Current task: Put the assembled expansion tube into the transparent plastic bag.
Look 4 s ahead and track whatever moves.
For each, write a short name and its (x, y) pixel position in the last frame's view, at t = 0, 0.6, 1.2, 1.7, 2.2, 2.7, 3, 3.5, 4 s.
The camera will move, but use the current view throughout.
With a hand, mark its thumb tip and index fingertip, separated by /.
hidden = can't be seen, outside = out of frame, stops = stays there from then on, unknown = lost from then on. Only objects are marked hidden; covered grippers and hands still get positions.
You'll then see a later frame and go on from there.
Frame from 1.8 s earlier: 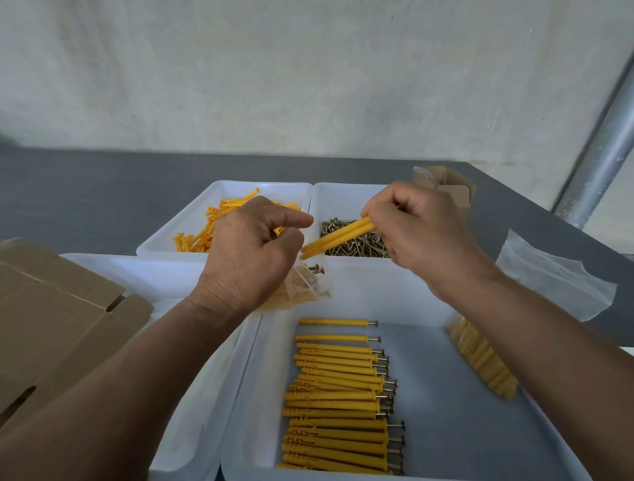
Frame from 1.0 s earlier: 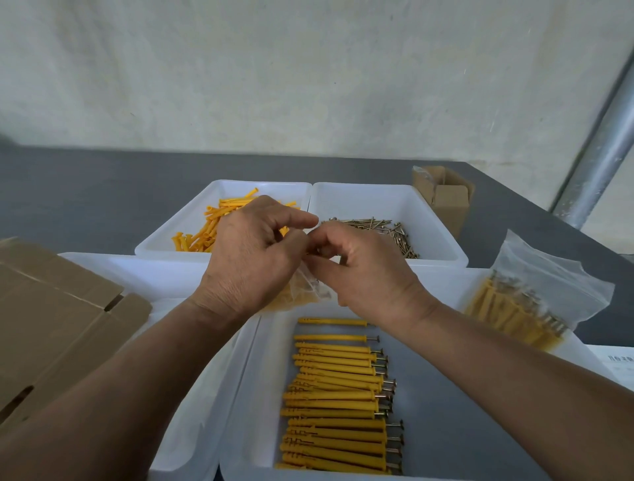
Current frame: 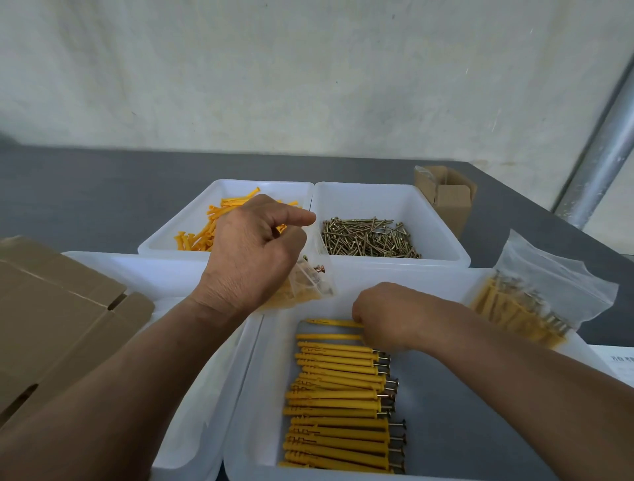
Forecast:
pair of yellow expansion tubes with screws: (338, 329) (339, 332) (339, 331) (332, 315) (368, 229) (335, 240) (318, 251) (308, 257) hidden
right hand: (374, 326)/(377, 332) (378, 320)/(382, 327) (372, 323)/(374, 328) (349, 299)/(340, 298) (398, 197)/(396, 213) (347, 227)/(340, 234) (322, 243)/(322, 239) (316, 245)/(326, 249) (355, 266)/(346, 280)

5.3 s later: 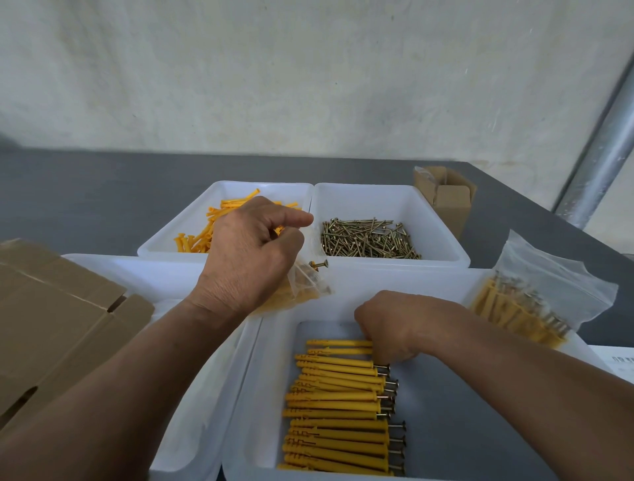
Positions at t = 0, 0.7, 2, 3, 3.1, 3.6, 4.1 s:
pair of yellow expansion tubes with screws: (346, 347) (338, 333) (334, 244) hidden hidden hidden hidden
right hand: (378, 347)/(379, 343) (373, 327)/(359, 328) (349, 232)/(340, 239) (336, 247)/(310, 251) (358, 247)/(330, 259) (370, 366)/(377, 358) (376, 353)/(376, 352)

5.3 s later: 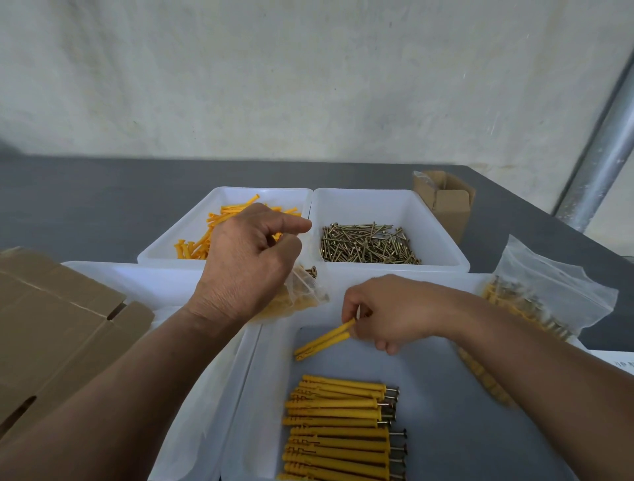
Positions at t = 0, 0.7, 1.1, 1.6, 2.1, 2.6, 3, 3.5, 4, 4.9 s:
pair of yellow expansion tubes with screws: (329, 339) (348, 236) (331, 243) (329, 244) (309, 253) (304, 260) hidden hidden hidden hidden
left hand: (290, 236)/(310, 219) (290, 235)/(310, 218) (289, 232)/(310, 216) (289, 230)/(307, 212) (291, 231)/(313, 214) (289, 233)/(314, 234) stops
right hand: (350, 324)/(344, 325) (388, 213)/(379, 217) (355, 226)/(343, 233) (351, 225)/(341, 235) (322, 242)/(314, 243) (311, 247)/(302, 251) (300, 263)/(299, 267) (351, 335)/(360, 346) (369, 392)/(380, 375) (379, 376)/(389, 370)

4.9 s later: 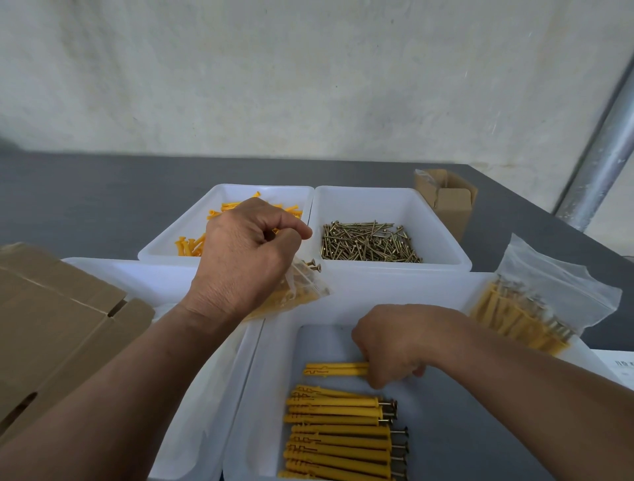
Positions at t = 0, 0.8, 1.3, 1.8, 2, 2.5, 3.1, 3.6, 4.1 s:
pair of yellow expansion tubes with screws: (344, 370) (361, 262) (329, 248) (309, 258) (306, 265) (307, 265) hidden hidden hidden
right hand: (379, 374)/(389, 368) (375, 227)/(377, 238) (345, 234)/(344, 243) (317, 246)/(328, 248) (311, 256)/(311, 262) (311, 254)/(306, 251) (310, 260)/(304, 264) (309, 252)/(297, 262) (362, 401)/(373, 388)

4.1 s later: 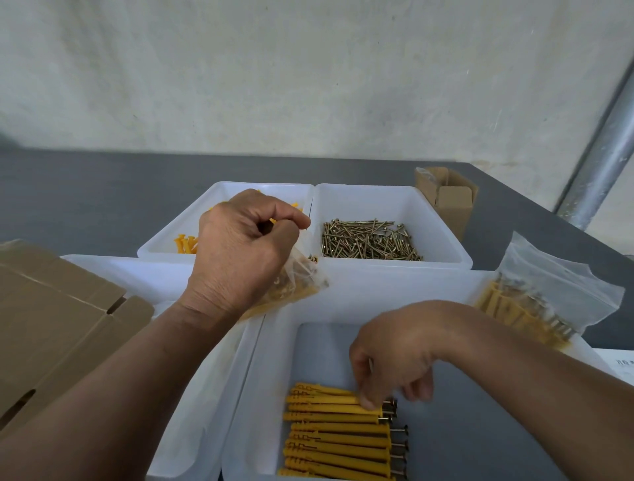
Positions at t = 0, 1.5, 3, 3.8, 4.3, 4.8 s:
clear plastic bag of yellow expansion tubes: (292, 282) (290, 285) (294, 272) (376, 299) (373, 313) (357, 301)
pair of yellow expansion tubes with screws: (336, 405) (358, 288) (317, 229) hidden hidden hidden
left hand: (288, 221)/(313, 218) (287, 223)/(313, 219) (301, 212)/(317, 208) (322, 226)/(335, 215) (329, 256)/(344, 243) (336, 284)/(343, 251)
right hand: (362, 400)/(373, 386) (365, 248)/(370, 259) (321, 218)/(297, 211) (368, 266)/(356, 261) (364, 283)/(335, 283) (349, 286)/(333, 262)

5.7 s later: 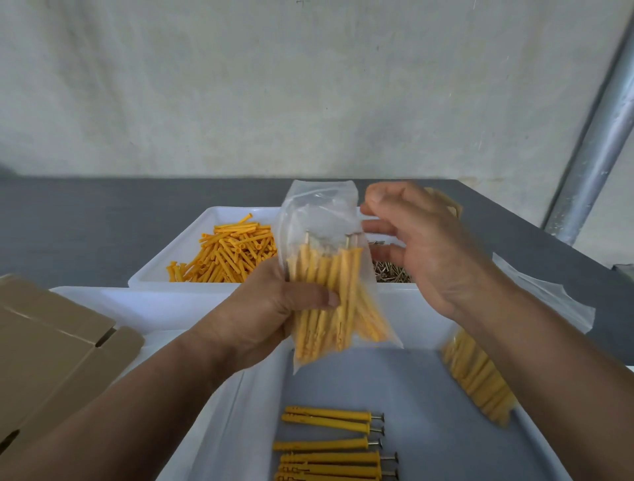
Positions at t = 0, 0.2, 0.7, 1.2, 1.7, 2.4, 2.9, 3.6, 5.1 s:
clear plastic bag of yellow expansion tubes: (327, 273) (307, 268) (310, 267) (314, 260) (304, 261) (312, 264) (307, 269) (309, 263) (360, 332)
left hand: (335, 309)/(349, 280) (316, 295)/(343, 265) (309, 285)/(334, 264) (330, 279)/(341, 255) (308, 302)/(337, 266) (331, 284)/(341, 256) (306, 250)/(334, 243) (311, 260)/(329, 238) (339, 323)/(322, 315)
right hand: (365, 198)/(357, 201) (341, 263)/(323, 250) (325, 306)/(310, 271) (342, 279)/(324, 243) (336, 281)/(319, 235) (327, 265)/(323, 248) (326, 258)/(336, 254) (342, 252)/(349, 261) (374, 272)/(371, 284)

